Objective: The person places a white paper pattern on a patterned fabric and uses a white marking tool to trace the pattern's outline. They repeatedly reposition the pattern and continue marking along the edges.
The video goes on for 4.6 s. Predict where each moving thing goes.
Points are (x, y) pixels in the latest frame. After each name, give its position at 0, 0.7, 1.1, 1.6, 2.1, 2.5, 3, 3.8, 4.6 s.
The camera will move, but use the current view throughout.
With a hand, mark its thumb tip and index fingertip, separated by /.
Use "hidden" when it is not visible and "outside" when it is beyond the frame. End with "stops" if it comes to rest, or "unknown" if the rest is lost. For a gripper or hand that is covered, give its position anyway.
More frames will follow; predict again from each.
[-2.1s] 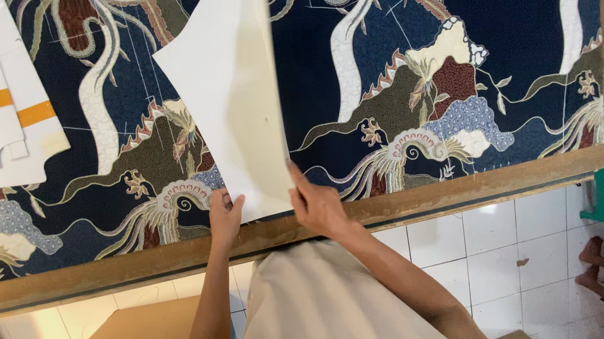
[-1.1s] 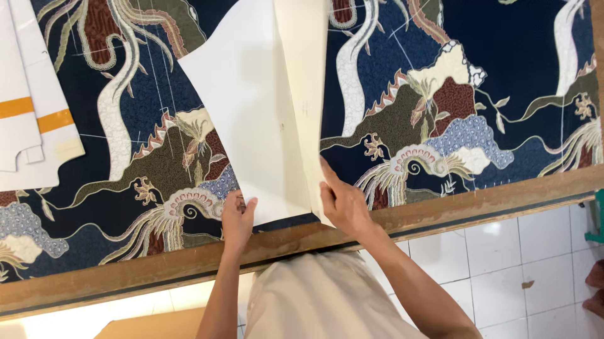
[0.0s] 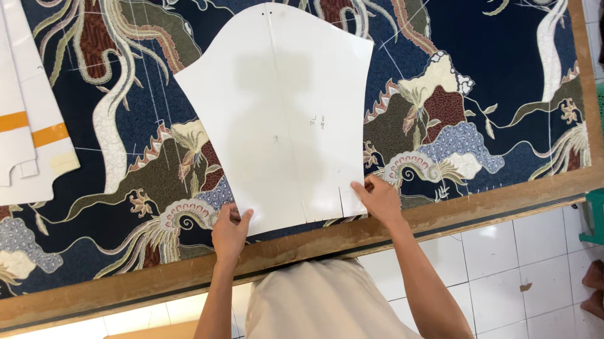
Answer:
white paper sleeve pattern: (281, 120) (283, 121) (281, 121) (286, 114) (283, 115) (284, 116) (283, 117) (315, 112) (315, 112)
left hand: (251, 212)/(240, 210) (248, 219)/(241, 220) (247, 220)/(239, 221) (246, 214)/(239, 216) (246, 215)/(239, 216) (245, 215)/(238, 217) (247, 217)/(240, 219) (321, 213)/(309, 179) (320, 215)/(302, 180)

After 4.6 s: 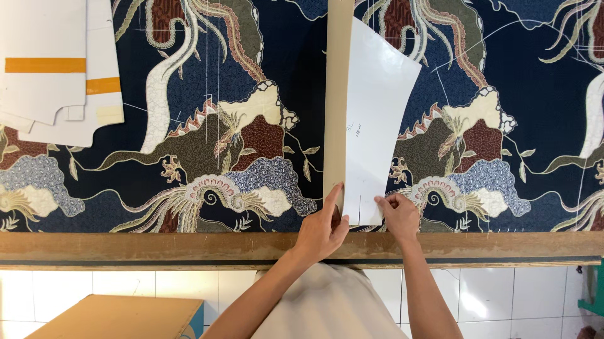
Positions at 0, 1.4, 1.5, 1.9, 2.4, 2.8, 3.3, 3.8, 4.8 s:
white paper sleeve pattern: (359, 121) (322, 118) (322, 117) (320, 127) (321, 146) (330, 163) (337, 177) (341, 182) (339, 136)
left hand: (346, 220)/(336, 183) (271, 214)/(261, 203) (271, 212)/(261, 204) (272, 208)/(263, 207) (273, 209)/(265, 209) (279, 206)/(272, 206) (277, 198)/(271, 198) (281, 188)/(276, 190) (277, 205)/(277, 191)
right hand: (377, 198)/(385, 206) (379, 197)/(388, 203) (378, 195)/(387, 202) (378, 196)/(387, 201) (378, 201)/(386, 206) (385, 203)/(392, 208) (405, 209)/(408, 210) (416, 227)/(419, 229) (393, 208)/(400, 212)

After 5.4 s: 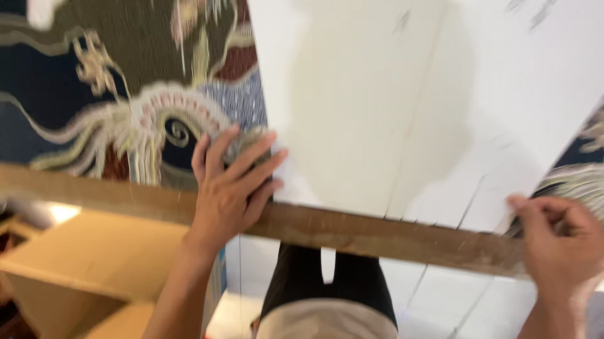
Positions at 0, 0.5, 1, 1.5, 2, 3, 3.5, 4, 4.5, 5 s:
white paper sleeve pattern: (415, 66) (413, 122) (414, 123) (416, 127) (408, 118) (410, 39) stops
white tailor's chalk: hidden hidden hidden hidden hidden (534, 200) (536, 184) (503, 162) (507, 150) (477, 181)
left hand: (280, 180)/(283, 153) (290, 172)/(290, 146) (292, 175)/(290, 148) (248, 177)/(249, 146) (223, 181)/(231, 146) (257, 162)/(260, 133) (422, 176)/(441, 146) (438, 191)/(457, 159) (441, 199)/(464, 169) (438, 192)/(465, 167)
right hand: (523, 206)/(528, 215) (549, 213)/(539, 217) (562, 218)/(549, 221) (534, 202)/(536, 215) (512, 200)/(520, 210) (528, 201)/(531, 186) (530, 183)/(538, 175) (503, 169)/(507, 159) (501, 151)/(512, 144) (475, 196)/(479, 202)

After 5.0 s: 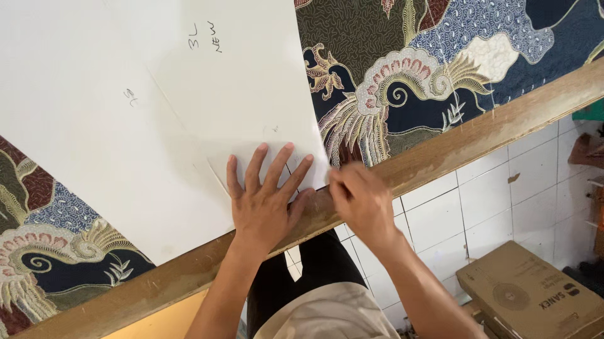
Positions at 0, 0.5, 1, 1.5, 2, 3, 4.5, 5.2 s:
white tailor's chalk: (317, 166) (306, 206) (141, 191) (215, 215) (278, 235) (277, 155) (283, 205) (265, 209)
left hand: (308, 186)/(309, 157) (196, 173)/(182, 155) (121, 158)/(102, 136) (127, 148)/(105, 127) (175, 169)/(169, 152) (274, 193)/(271, 172) (244, 198)/(257, 177) (247, 201)/(259, 178)
right hand: (332, 175)/(336, 178) (311, 210)/(311, 203) (146, 194)/(138, 183) (169, 208)/(172, 206) (287, 239)/(284, 229) (279, 157)/(279, 149) (292, 206)/(288, 199) (274, 209)/(271, 203)

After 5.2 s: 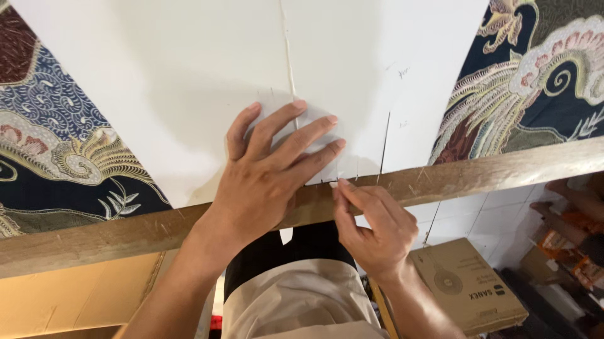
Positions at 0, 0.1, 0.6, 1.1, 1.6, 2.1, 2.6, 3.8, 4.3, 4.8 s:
white paper sleeve pattern: (274, 61) (274, 61) (274, 61) (274, 61) (290, 55) (286, 57) (277, 58) (317, 65) (319, 65) (261, 71)
white tailor's chalk: (334, 185) (327, 180) (307, 187) (405, 198) hidden hidden hidden hidden hidden hidden
left hand: (308, 168)/(337, 145) (315, 175)/(338, 147) (310, 173)/(333, 148) (282, 164)/(301, 144) (171, 177)/(141, 129) (165, 171)/(134, 121) (154, 170)/(111, 125) (170, 163)/(139, 119) (175, 163)/(151, 120) (134, 178)/(102, 129)
right hand: (343, 187)/(346, 179) (335, 184)/(338, 177) (320, 192)/(319, 184) (414, 195)/(406, 190) (424, 137)/(472, 90) (425, 135)/(462, 95) (420, 130)/(456, 92) (471, 133)/(466, 140) (462, 140)/(467, 131) (429, 134)/(452, 104)

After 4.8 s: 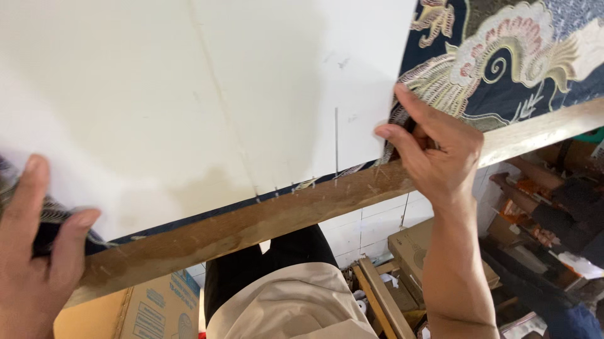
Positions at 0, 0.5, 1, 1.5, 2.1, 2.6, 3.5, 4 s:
white paper sleeve pattern: (208, 85) (182, 90) (152, 89) outside outside outside stops
white tailor's chalk: hidden hidden hidden hidden hidden (368, 119) (247, 107) (213, 114)
left hand: (90, 214)/(43, 169) (64, 228)/(39, 199) (51, 229)/(28, 209) (85, 220)/(46, 179) (71, 214)/(32, 172) (36, 222)/(39, 177) (224, 153)/(215, 113) unknown
right hand: (382, 125)/(398, 94) (364, 128)/(384, 87) (349, 127)/(368, 86) (338, 133)/(347, 92) (342, 129)/(352, 92) (364, 127)/(363, 104) (252, 111)/(251, 96) (220, 115)/(221, 107)

